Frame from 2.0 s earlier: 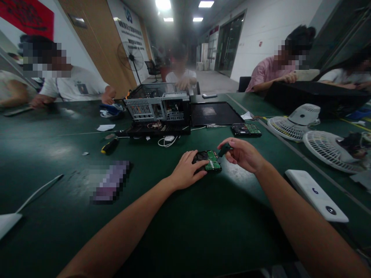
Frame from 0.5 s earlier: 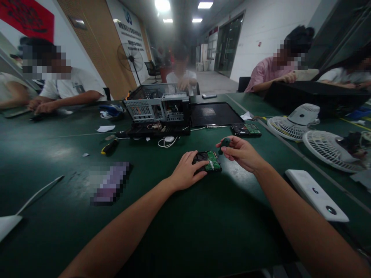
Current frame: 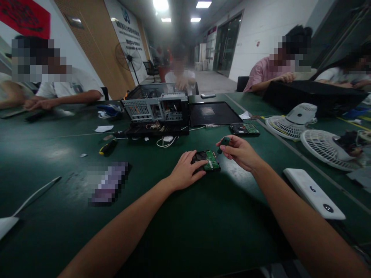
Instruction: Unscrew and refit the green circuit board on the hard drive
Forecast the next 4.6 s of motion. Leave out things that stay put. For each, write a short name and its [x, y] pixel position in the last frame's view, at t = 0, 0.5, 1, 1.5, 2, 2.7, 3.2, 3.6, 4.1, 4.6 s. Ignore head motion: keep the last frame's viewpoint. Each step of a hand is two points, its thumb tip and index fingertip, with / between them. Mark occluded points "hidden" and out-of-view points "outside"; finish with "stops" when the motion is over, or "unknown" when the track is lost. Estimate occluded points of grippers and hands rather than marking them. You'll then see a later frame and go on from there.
dark green-handled screwdriver: [223, 147] [251, 138] [250, 148] [247, 150] [246, 149] [246, 148] [248, 149] stops
right hand: [221, 147]/[223, 142] [247, 131]/[250, 126] [247, 150]/[248, 150] [245, 153]/[245, 152] [245, 151]/[247, 151] [247, 151]/[248, 150] [246, 152]/[245, 150] [246, 154]/[245, 154] [246, 154]/[245, 154] [244, 155]/[242, 155]

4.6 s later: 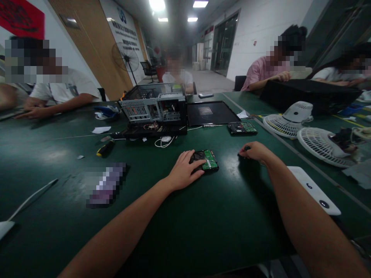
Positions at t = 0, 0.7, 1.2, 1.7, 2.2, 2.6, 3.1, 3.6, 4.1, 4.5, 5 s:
dark green-handled screwdriver: [246, 148] [248, 148] [248, 148] [242, 144] [220, 157] [224, 154] [220, 159] [222, 158] [226, 149] stops
right hand: [242, 154]/[240, 153] [242, 152]/[243, 153] [242, 153]/[243, 154] [233, 148]/[234, 148] [214, 162]/[212, 162] [217, 160]/[214, 160] [213, 164]/[213, 164] [214, 162]/[215, 162] [231, 136]/[229, 142] [229, 139]/[227, 146] [227, 140]/[225, 146]

